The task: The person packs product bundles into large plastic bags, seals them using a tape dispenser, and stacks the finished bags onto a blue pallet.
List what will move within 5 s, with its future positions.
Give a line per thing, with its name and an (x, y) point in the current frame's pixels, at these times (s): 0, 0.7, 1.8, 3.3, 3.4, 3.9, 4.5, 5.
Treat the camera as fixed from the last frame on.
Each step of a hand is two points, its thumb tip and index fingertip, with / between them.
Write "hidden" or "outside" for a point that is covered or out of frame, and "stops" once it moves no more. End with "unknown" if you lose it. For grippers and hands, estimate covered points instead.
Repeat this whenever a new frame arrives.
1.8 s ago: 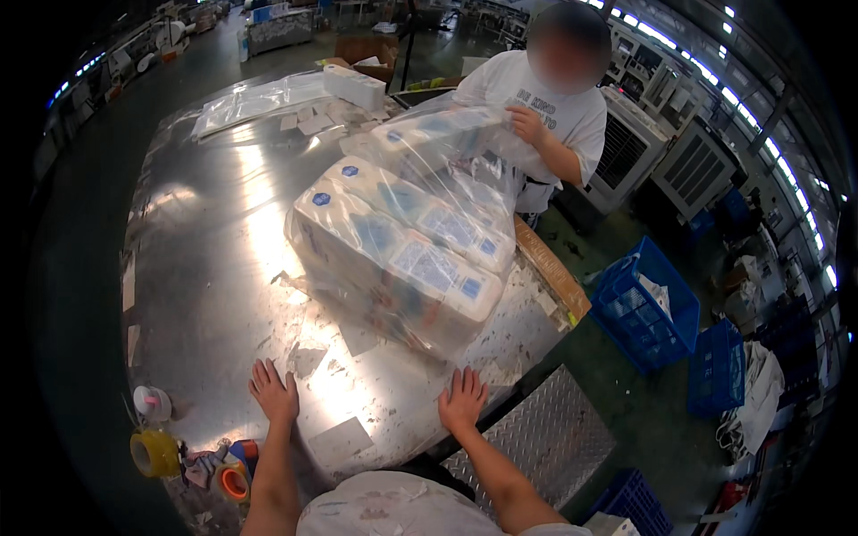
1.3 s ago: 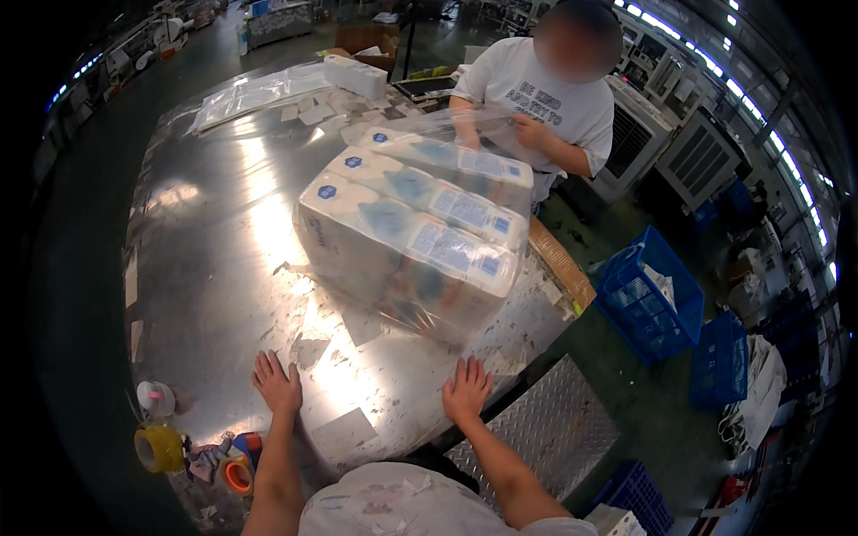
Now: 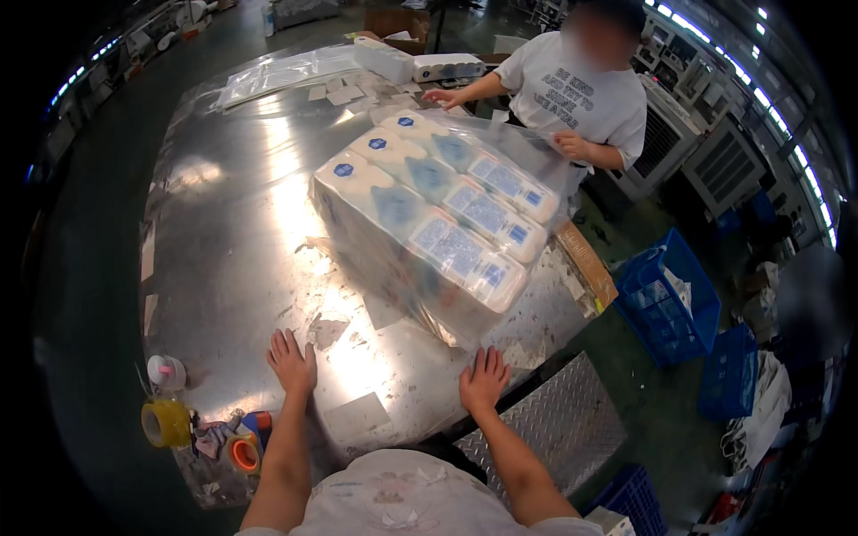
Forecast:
orange and blue tape dispenser: (249, 445) (249, 445) (321, 403) (371, 414) (368, 415) (366, 421) (358, 435) (358, 420)
right hand: (467, 370)/(482, 351) (482, 361)/(494, 344) (447, 378)/(455, 359) (369, 438)/(383, 385) (367, 438)/(384, 384) (364, 445)/(379, 391) (374, 433)/(379, 379) (375, 415)/(370, 373)

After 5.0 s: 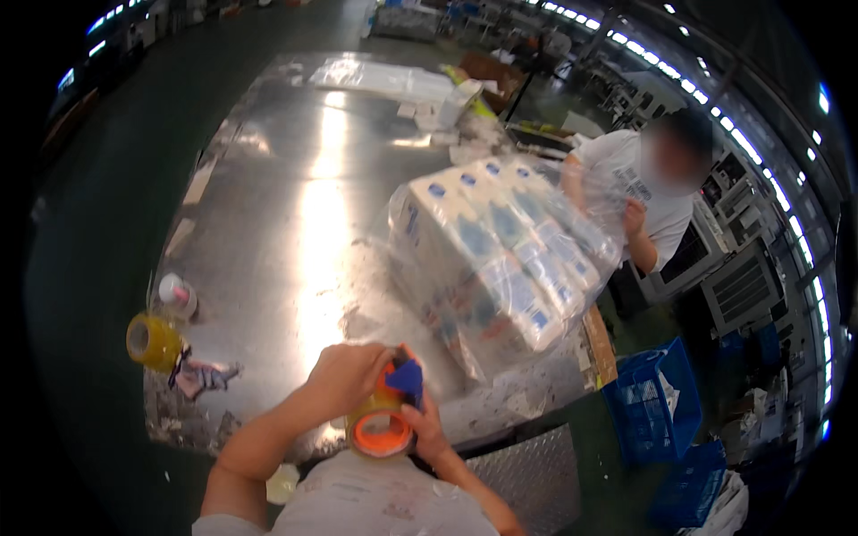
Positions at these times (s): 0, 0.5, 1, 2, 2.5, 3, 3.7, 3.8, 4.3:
orange and blue tape dispenser: (389, 409) (368, 413) (363, 411) (355, 413) (343, 407) (331, 378) (327, 382) (326, 381) (240, 323)
left hand: (387, 362)/(384, 364) (366, 359)/(359, 369) (361, 345)/(356, 357) (356, 377)/(352, 376) (370, 384)/(368, 383) (365, 371)/(363, 370) (366, 413)/(367, 395) (355, 408)/(355, 389) (250, 346)/(243, 319)
right hand: (398, 410)/(402, 373) (373, 411)/(369, 389) (355, 423)/(376, 385) (346, 408)/(368, 376) (340, 400)/(347, 386) (332, 376)/(338, 365) (394, 408)/(404, 391) (415, 409)/(426, 392) (460, 416)/(480, 401)

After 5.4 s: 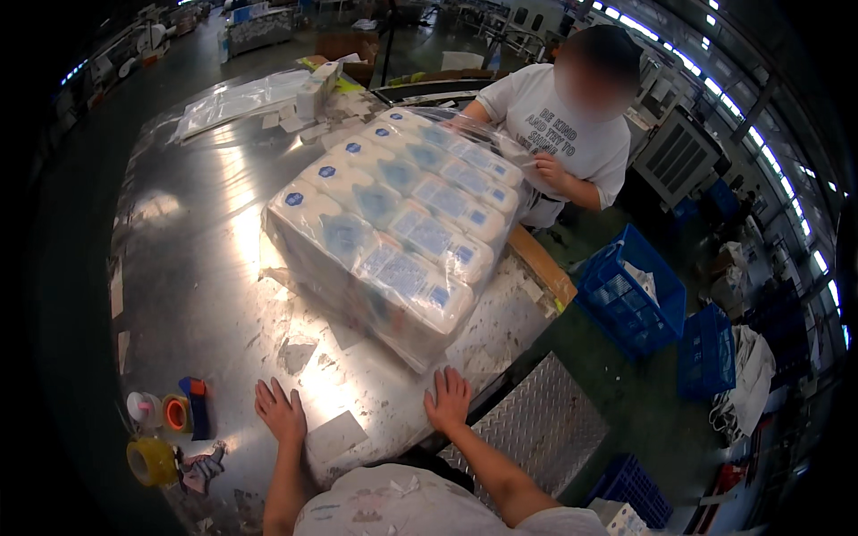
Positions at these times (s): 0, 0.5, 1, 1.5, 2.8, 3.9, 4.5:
large clear plastic bag of tissue bundles: (395, 234) (395, 234) (395, 234) (395, 234) (395, 234) (591, 370) (608, 380)
left hand: (292, 395)/(272, 381) (293, 394)/(273, 381) (292, 393)/(271, 380) (290, 386)/(270, 372) (461, 426)/(447, 411) (441, 488)/(438, 476) (469, 446)/(471, 441)

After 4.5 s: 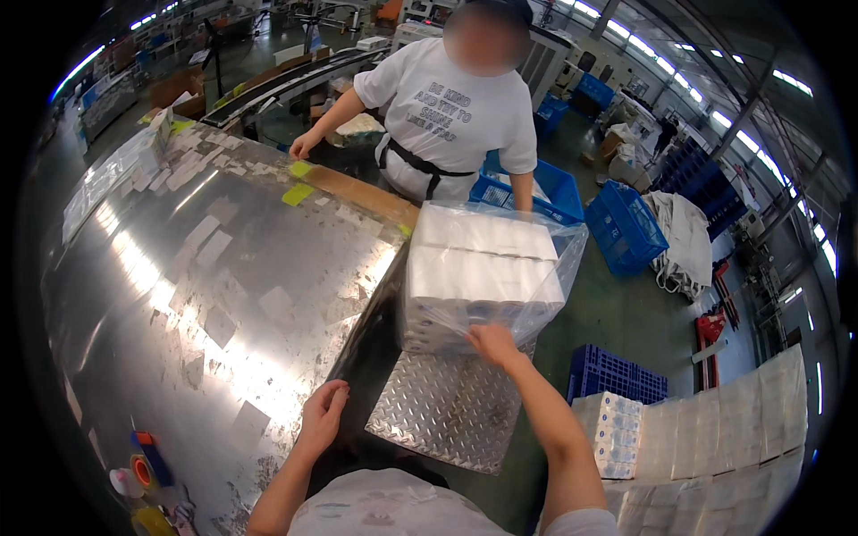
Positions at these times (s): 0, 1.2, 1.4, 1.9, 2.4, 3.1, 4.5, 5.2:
large clear plastic bag of tissue bundles: (485, 279) (417, 372) (409, 370) (406, 375) (401, 375) (380, 376) (392, 369) (410, 381)
left hand: (343, 391)/(347, 385) (380, 374)/(387, 359) (377, 347)/(382, 350) (372, 342)/(377, 358) (321, 349)/(326, 367) (343, 345)/(352, 357) (288, 303)/(284, 319) (341, 361)/(333, 341)
right hand: (466, 336)/(475, 337) (397, 451)/(394, 447) (423, 415)/(428, 398) (561, 433)/(582, 426) (524, 389)/(527, 389) (586, 399)/(588, 396) (522, 478)/(515, 462) (528, 422)/(534, 421)

